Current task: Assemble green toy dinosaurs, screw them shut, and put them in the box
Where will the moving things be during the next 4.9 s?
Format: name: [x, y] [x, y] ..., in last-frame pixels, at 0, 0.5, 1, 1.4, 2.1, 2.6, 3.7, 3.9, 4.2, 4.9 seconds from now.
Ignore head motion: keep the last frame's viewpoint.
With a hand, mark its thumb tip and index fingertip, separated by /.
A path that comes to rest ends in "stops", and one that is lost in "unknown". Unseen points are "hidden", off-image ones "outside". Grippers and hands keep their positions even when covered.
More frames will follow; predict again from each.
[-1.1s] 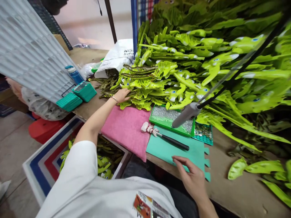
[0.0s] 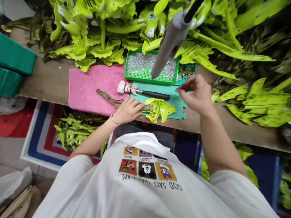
green dinosaur half shell with brown spine: [157, 110] [153, 108] [158, 108] [154, 107] [155, 107] [158, 106] stops
small flashing LED module: hidden hidden hidden [157, 112] [163, 110] [163, 113] [160, 116] [161, 115] [163, 117] [161, 115]
left hand: [143, 113]/[144, 104] [143, 113]/[145, 104] [144, 111]/[144, 103] [145, 111]/[145, 103] [150, 118]/[150, 116] [154, 116]/[152, 116] [152, 113]/[150, 111] [152, 113]/[150, 110] [153, 113]/[151, 110] [149, 116]/[153, 112]
right hand: [177, 92]/[179, 86] [158, 115]/[157, 111] [178, 82]/[176, 77] [158, 113]/[162, 109] [163, 110]/[166, 110] [164, 113]/[166, 114] [153, 114]/[153, 106] [154, 113]/[154, 106] [156, 113]/[156, 106] [157, 113]/[155, 105]

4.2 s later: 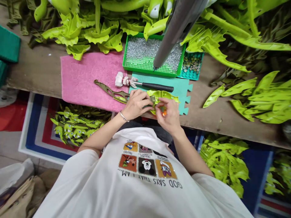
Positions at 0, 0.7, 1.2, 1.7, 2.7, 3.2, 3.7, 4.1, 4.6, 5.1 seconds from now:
small flashing LED module: [164, 112] [162, 110] [161, 111] [161, 112] [158, 109] stops
left hand: [154, 107]/[151, 105] [149, 111]/[153, 107] [146, 109]/[153, 108] [146, 112]/[154, 110] [147, 113]/[153, 111] [148, 114]/[154, 110] [149, 114]/[156, 109] [149, 114]/[155, 109] [148, 113]/[155, 109] [149, 116]/[157, 109]
right hand: [157, 108]/[157, 100] [157, 107]/[156, 100] [161, 114]/[159, 111] [158, 112]/[156, 110] [160, 111]/[162, 110] [161, 109]/[166, 109] stops

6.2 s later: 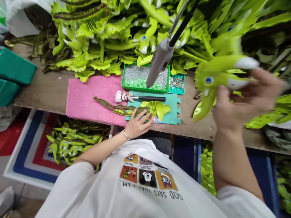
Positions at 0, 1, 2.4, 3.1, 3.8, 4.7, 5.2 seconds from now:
green dinosaur half shell with brown spine: [155, 110] [155, 114] [152, 112] [152, 111] [147, 107] [153, 115] [153, 119]
green dinosaur face shell with blue eye: [216, 78] [157, 111] [153, 109] [152, 108] [149, 109] [154, 112] [154, 116]
left hand: [148, 127]/[153, 121] [149, 128]/[150, 122] [141, 115]/[139, 108] [141, 115]/[141, 107] [137, 111]/[136, 103] [116, 114]/[120, 111] [147, 121]/[145, 109]
right hand: [216, 87]/[230, 72] [173, 118]/[169, 110] [167, 113]/[164, 109] [164, 108]/[165, 107] [157, 112]/[158, 108] [125, 119]/[120, 117] [168, 105]/[167, 107]

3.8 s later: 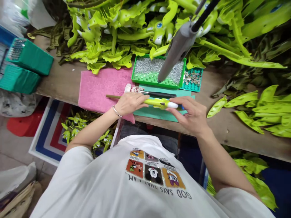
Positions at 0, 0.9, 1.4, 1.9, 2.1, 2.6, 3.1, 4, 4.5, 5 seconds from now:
green dinosaur half shell with brown spine: [157, 102] [162, 111] [162, 115] [162, 113] [162, 111] [160, 111] [158, 108] [160, 110] stops
green dinosaur face shell with blue eye: [158, 104] [164, 108] [163, 113] [163, 111] [163, 109] [161, 109] [160, 107] [162, 108] stops
long brown openwork tail piece: hidden hidden hidden hidden hidden hidden hidden outside [218, 94] [224, 113]
left hand: [146, 106]/[145, 97] [124, 107]/[128, 104] [155, 116]/[154, 104] [154, 113]/[153, 103] [153, 113]/[153, 102] [152, 110]/[152, 101] [150, 107]/[157, 94] [158, 120]/[164, 97] [157, 119]/[162, 104] [157, 120]/[163, 104]
right hand: [167, 108]/[169, 104] [133, 113]/[128, 110] [180, 101]/[178, 104] [184, 100]/[180, 104] [186, 98]/[180, 102] [182, 96]/[179, 101] [196, 90]/[195, 93] [281, 87]/[264, 98] [181, 113]/[183, 106] [182, 108]/[184, 106]

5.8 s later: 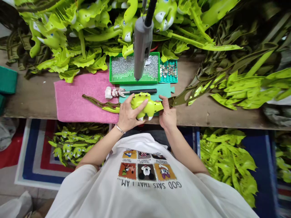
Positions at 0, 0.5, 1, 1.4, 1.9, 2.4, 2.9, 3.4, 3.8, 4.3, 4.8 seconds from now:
green dinosaur half shell with brown spine: [143, 109] [143, 108] [143, 110] [142, 109] [123, 104] [114, 108] [119, 102] [118, 103] [122, 103] [118, 103] [120, 103]
green dinosaur face shell with blue eye: [144, 107] [144, 106] [144, 107] [143, 107] [124, 101] [114, 105] [120, 99] [118, 101] [123, 100] [118, 101] [120, 102]
long brown openwork tail piece: [196, 89] [192, 89] [194, 95] [188, 92] [183, 103] [160, 109] [163, 106] [160, 107] [162, 109] [166, 107] [167, 109]
short brown grip sleeve: hidden hidden hidden hidden hidden hidden hidden [206, 73] [184, 84] [141, 107] [140, 110]
small green leaf-shaped piece: [194, 94] [194, 94] [194, 94] [194, 94] [194, 94] [200, 87] [201, 98] stops
left hand: [145, 117]/[146, 101] [143, 118]/[145, 101] [143, 118]/[145, 101] [143, 117]/[146, 100] [128, 115]/[128, 103] [121, 111]/[119, 102] [127, 107]/[125, 100] [126, 108]/[124, 101] [131, 109]/[130, 101] [130, 110]/[128, 103] [131, 112]/[129, 104]
right hand: [166, 97]/[160, 97] [163, 102]/[159, 102] [163, 100]/[161, 99] [162, 102]/[159, 101] [143, 109]/[145, 99] [201, 89]/[198, 85] [212, 76]/[211, 75] [201, 70]/[208, 65] [174, 94]/[183, 73] [139, 111]/[135, 107] [135, 116]/[133, 103]

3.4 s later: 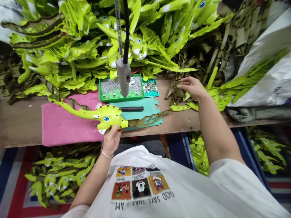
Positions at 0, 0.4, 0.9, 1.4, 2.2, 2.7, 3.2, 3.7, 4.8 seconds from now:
green dinosaur half shell with brown spine: [109, 120] [114, 119] [109, 120] [111, 120] [98, 125] [101, 121] [98, 123] [98, 125] [102, 126]
green dinosaur face shell with blue eye: [109, 117] [114, 117] [110, 118] [111, 118] [99, 123] [101, 120] [98, 121] [98, 123] [102, 125]
long brown openwork tail piece: [148, 120] [150, 121] [152, 119] [153, 121] [148, 123] [140, 121] [140, 112] [146, 112] [149, 115]
short brown grip sleeve: [180, 88] [163, 99] [131, 122] [130, 124] [122, 128] [122, 123] [120, 121] [125, 124] [129, 125]
small green leaf-shaped piece: [180, 108] [180, 108] [180, 108] [180, 108] [180, 108] [180, 108] [178, 110] [143, 123] [148, 120]
left hand: [118, 124]/[115, 117] [122, 124]/[121, 117] [121, 126]/[119, 119] [122, 127]/[120, 119] [113, 130]/[109, 124] [128, 129]/[130, 120] [126, 123]/[124, 118] [129, 128]/[126, 122] [138, 133]/[131, 121]
right hand: [176, 86]/[180, 83] [156, 108]/[161, 91] [129, 126]/[125, 122] [126, 130]/[123, 118] [123, 134]/[122, 129] [145, 107]/[143, 107] [182, 111]/[180, 109] [145, 123]/[138, 121] [142, 126]/[142, 120]

